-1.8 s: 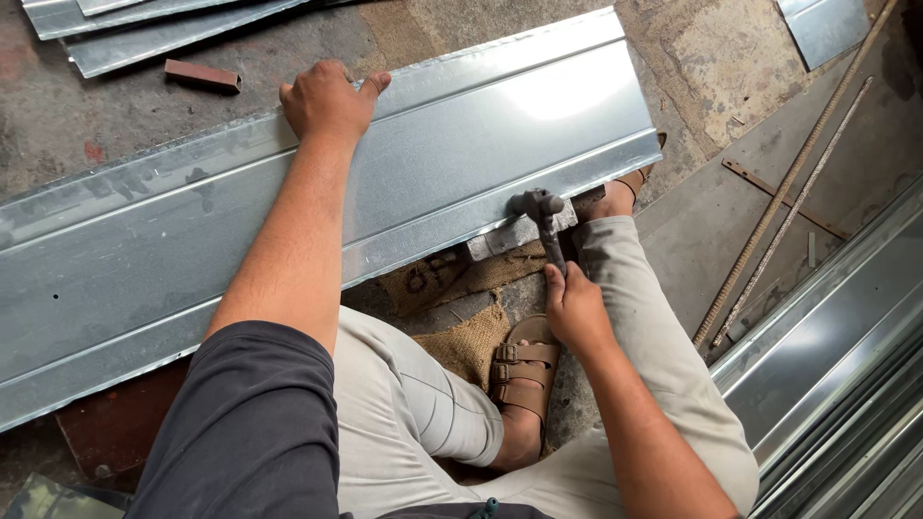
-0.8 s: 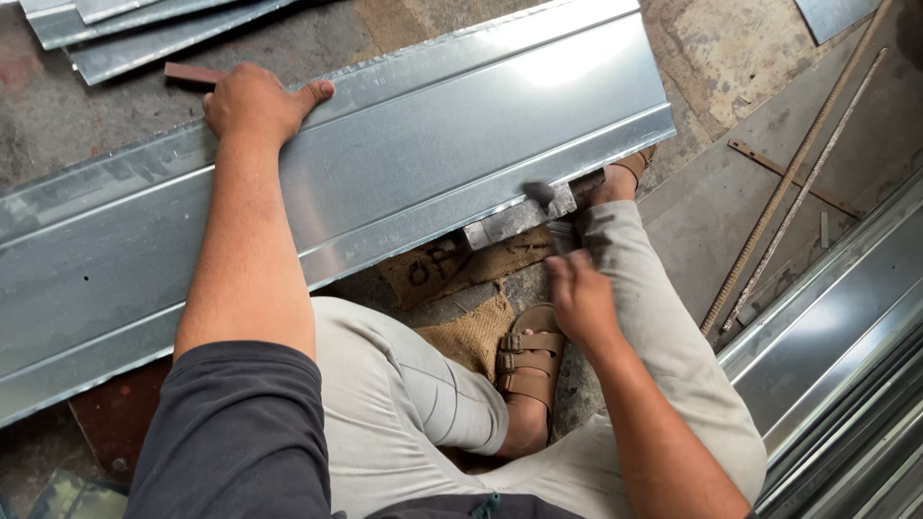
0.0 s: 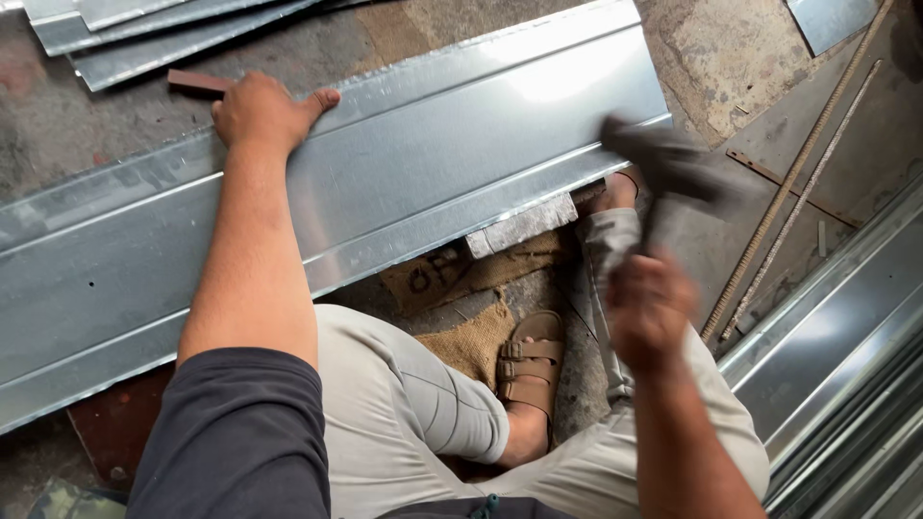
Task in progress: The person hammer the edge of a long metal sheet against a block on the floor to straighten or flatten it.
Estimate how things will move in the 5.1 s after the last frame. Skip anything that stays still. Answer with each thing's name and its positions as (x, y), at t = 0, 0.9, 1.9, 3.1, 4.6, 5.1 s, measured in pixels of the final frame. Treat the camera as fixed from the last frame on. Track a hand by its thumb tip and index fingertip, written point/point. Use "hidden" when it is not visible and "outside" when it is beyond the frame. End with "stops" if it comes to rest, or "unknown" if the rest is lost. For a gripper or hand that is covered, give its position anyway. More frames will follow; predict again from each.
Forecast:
long galvanized metal sheet: (205, 245) (210, 240) (226, 238) (233, 243) (263, 218) (266, 208)
dark metal hammer: (662, 190) (538, 224) (711, 290) (580, 244) (860, 355) (798, 186)
left hand: (340, 96)/(281, 112) (350, 89)/(284, 101) (360, 84)/(306, 103) (367, 74)/(325, 103) (336, 109)/(277, 120) (345, 101)/(282, 110)
right hand: (637, 266)/(617, 287) (562, 268)/(563, 276) (626, 303)/(613, 282) (597, 277)/(577, 292) (768, 365)/(731, 325) (701, 287)/(672, 296)

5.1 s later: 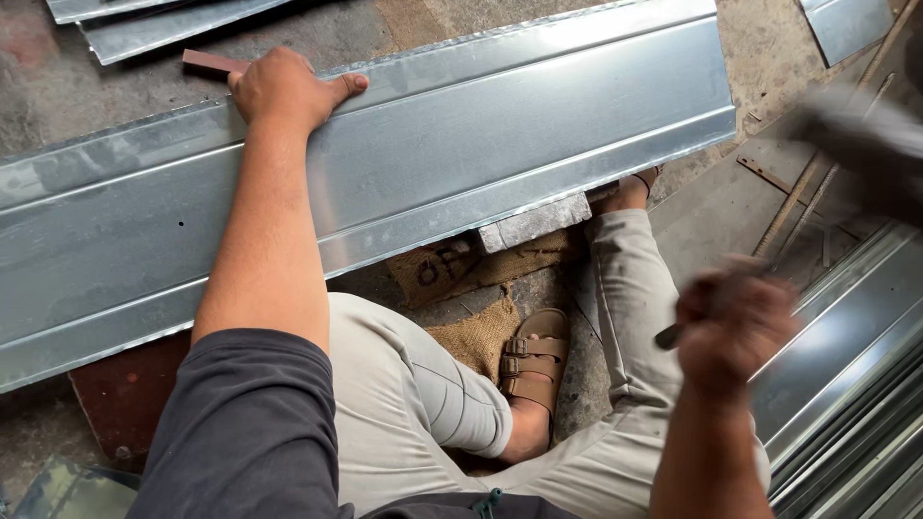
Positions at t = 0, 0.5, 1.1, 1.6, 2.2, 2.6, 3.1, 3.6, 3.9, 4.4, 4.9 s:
long galvanized metal sheet: (286, 195) (290, 197) (306, 193) (307, 191) (325, 195) (330, 198) (337, 187) stops
dark metal hammer: (822, 195) (688, 179) (747, 171) (646, 184) (721, 181) (564, 218) (546, 224) (610, 240) (751, 180) (645, 177) (556, 214)
left hand: (371, 92)/(307, 98) (372, 86)/(309, 98) (379, 82)/(319, 93) (385, 84)/(322, 92) (389, 82)/(335, 101) (392, 81)/(334, 91) (402, 74)/(347, 92) (403, 75)/(351, 95) (403, 72)/(351, 91) (408, 68)/(354, 88) (410, 65)/(356, 86)
right hand: (720, 290)/(690, 298) (668, 268)/(646, 292) (679, 262)/(655, 270) (629, 263)/(620, 276) (689, 277)/(656, 285) (579, 270)/(577, 276) (577, 274)/(570, 275) (602, 294)/(591, 288) (696, 282)/(668, 285) (648, 271)/(623, 281) (577, 276)/(568, 296)

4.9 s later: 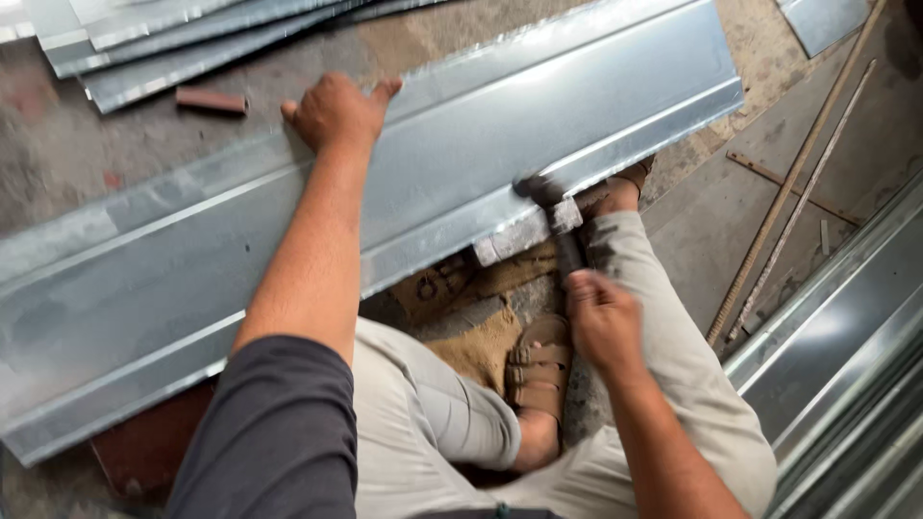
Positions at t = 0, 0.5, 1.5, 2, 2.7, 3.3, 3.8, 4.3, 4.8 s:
long galvanized metal sheet: (346, 206) (347, 212) (349, 200) (365, 189) (381, 184) (395, 180) (397, 174) stops
dark metal hammer: (555, 216) (544, 237) (555, 215) (842, 358) (792, 301) (708, 265) (746, 272) (815, 256) (811, 203)
left hand: (401, 83)/(350, 107) (400, 81)/(351, 108) (317, 122)/(260, 147) (338, 91)/(283, 126) (340, 92)/(290, 129) (344, 96)/(298, 134) (344, 95)/(297, 133) stops
right hand: (581, 276)/(573, 296) (573, 283)/(566, 304) (566, 262)/(564, 285) (769, 350)/(744, 313) (613, 285)/(611, 284) (600, 278)/(603, 273) (632, 286)/(629, 284) (680, 280)/(669, 279) (690, 261)/(676, 264)

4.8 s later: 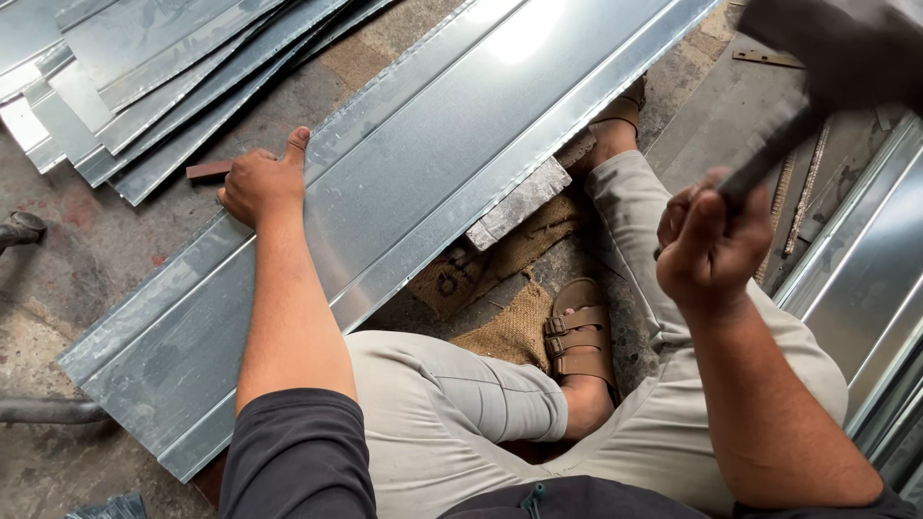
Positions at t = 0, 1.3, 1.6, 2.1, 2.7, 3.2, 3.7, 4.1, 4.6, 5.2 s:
long galvanized metal sheet: (392, 185) (391, 187) (400, 186) (399, 194) (383, 196) (377, 198) (376, 196) (378, 192) (381, 186) (386, 189)
dark metal hammer: (815, 104) (553, 187) (552, 181) (898, 184) (674, 101) (543, 183) (558, 177) (809, 172) (915, 158) outside
left hand: (312, 131)/(283, 174) (306, 136)/(280, 171) (288, 163)/(262, 195) (304, 147)/(266, 185) (304, 138)/(272, 179) (300, 136)/(274, 182) (301, 138)/(278, 185) (302, 133)/(280, 182) (303, 133)/(283, 182) (312, 125)/(290, 173)
right hand: (686, 206)/(677, 210) (574, 238)/(583, 234) (567, 235)/(582, 234) (733, 261)/(711, 260) (649, 224)/(649, 234) (581, 247)/(584, 243) (580, 237)/(587, 236) (623, 233)/(623, 235) (678, 240)/(673, 237) (694, 247)/(674, 247)

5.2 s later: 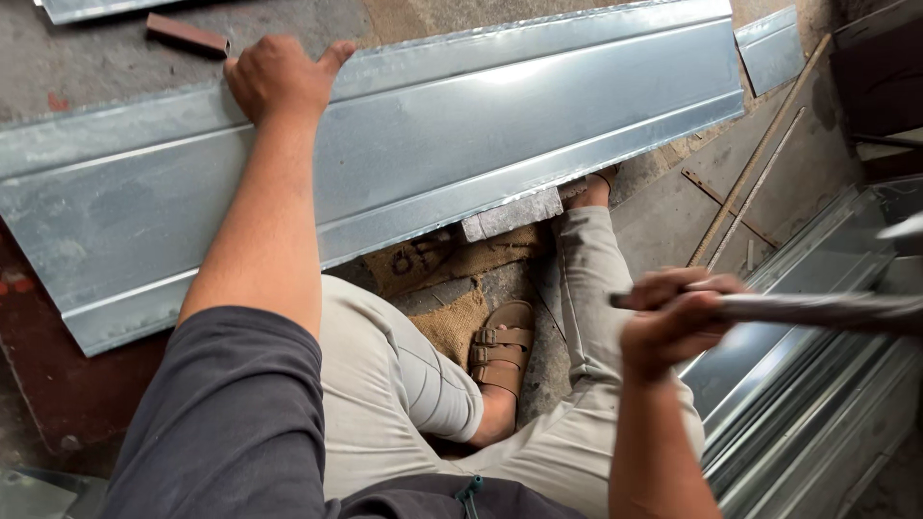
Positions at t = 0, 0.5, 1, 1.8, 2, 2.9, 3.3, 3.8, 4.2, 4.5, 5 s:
long galvanized metal sheet: (392, 147) (394, 145) (398, 142) (406, 145) (403, 141) (410, 137) (414, 136) (412, 138) (410, 135) (414, 140) (425, 149)
dark metal hammer: (851, 310) (811, 211) (859, 228) (731, 266) (562, 187) (865, 305) (787, 160) (647, 173) (560, 204) (860, 219) (560, 206)
left hand: (354, 47)/(301, 79) (357, 43)/(309, 79) (357, 42)/(312, 77) (366, 42)/(321, 77) (366, 39)/(320, 72) (379, 33)/(340, 71) (384, 35)/(343, 73) (380, 37)/(339, 74) (378, 37)/(340, 75) (378, 38)/(338, 73) (345, 87)/(298, 89)
right hand: (682, 295)/(658, 293) (654, 275)/(644, 278) (720, 266)/(704, 265) (636, 289)/(642, 285) (569, 261)/(573, 262) (647, 292)/(650, 271) (668, 275)/(656, 264) (621, 283)/(608, 286) (564, 267)/(561, 271) (686, 282)/(672, 267) (558, 268)/(563, 276)

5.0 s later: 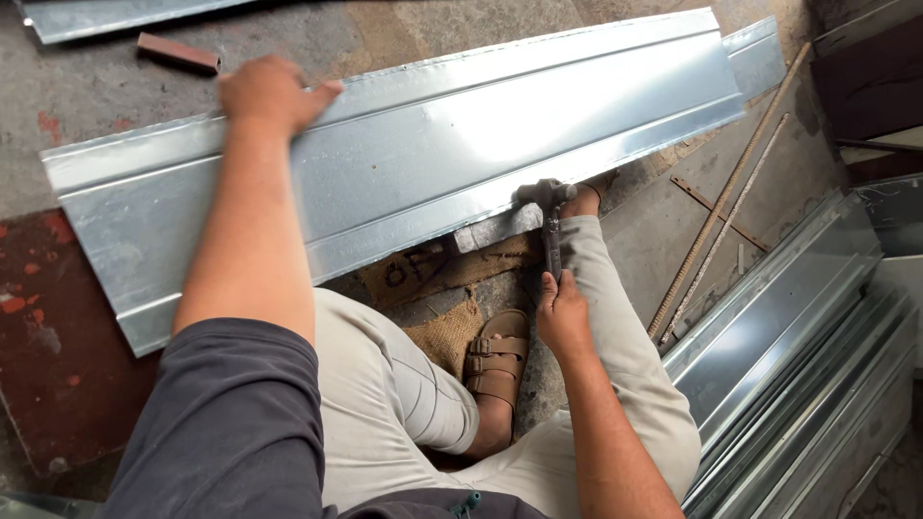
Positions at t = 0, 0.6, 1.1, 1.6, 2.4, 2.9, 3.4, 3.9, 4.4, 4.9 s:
long galvanized metal sheet: (418, 159) (443, 146) (446, 142) (442, 135) (449, 139) (446, 137) (445, 151) (447, 148) (445, 146) (451, 139)
dark metal hammer: (549, 213) (843, 305) (746, 184) (624, 177) (828, 271) (854, 196) (738, 168) (588, 193) (535, 221) (521, 226)
left hand: (340, 98)/(293, 100) (343, 84)/(275, 99) (341, 82)/(279, 107) (345, 80)/(278, 98) (349, 78)/(285, 101) (350, 76)/(285, 96) (347, 86)/(285, 100) (347, 68)/(281, 82) (351, 64)/(287, 78) (357, 64)/(295, 85)
right hand: (548, 274)/(553, 282) (737, 321)/(713, 306) (647, 279)/(639, 277) (600, 265)/(592, 270) (695, 299)/(681, 283) (684, 282)/(673, 273) (645, 287)/(635, 285) (578, 277)/(577, 271) (543, 284)/(547, 279) (541, 287)/(544, 282)

